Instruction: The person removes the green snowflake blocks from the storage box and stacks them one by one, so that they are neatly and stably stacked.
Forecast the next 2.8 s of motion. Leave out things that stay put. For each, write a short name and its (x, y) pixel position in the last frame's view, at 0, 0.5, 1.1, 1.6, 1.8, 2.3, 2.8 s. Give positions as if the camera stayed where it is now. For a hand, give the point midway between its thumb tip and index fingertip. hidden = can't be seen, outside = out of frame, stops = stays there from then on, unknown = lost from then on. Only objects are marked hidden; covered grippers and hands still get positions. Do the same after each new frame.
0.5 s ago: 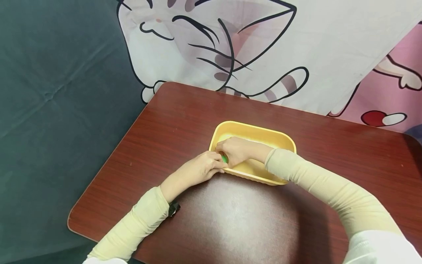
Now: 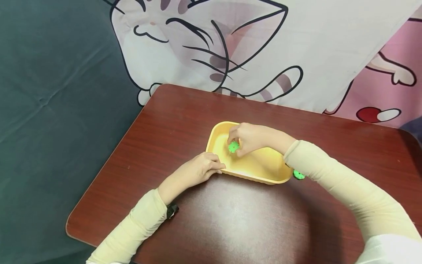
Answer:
green snowflake block: (233, 147) (266, 147) (304, 155) (303, 170) (302, 171) (301, 170) hidden
right hand: (234, 149) (266, 149) (303, 158) (306, 172) (305, 173) (302, 173) unknown

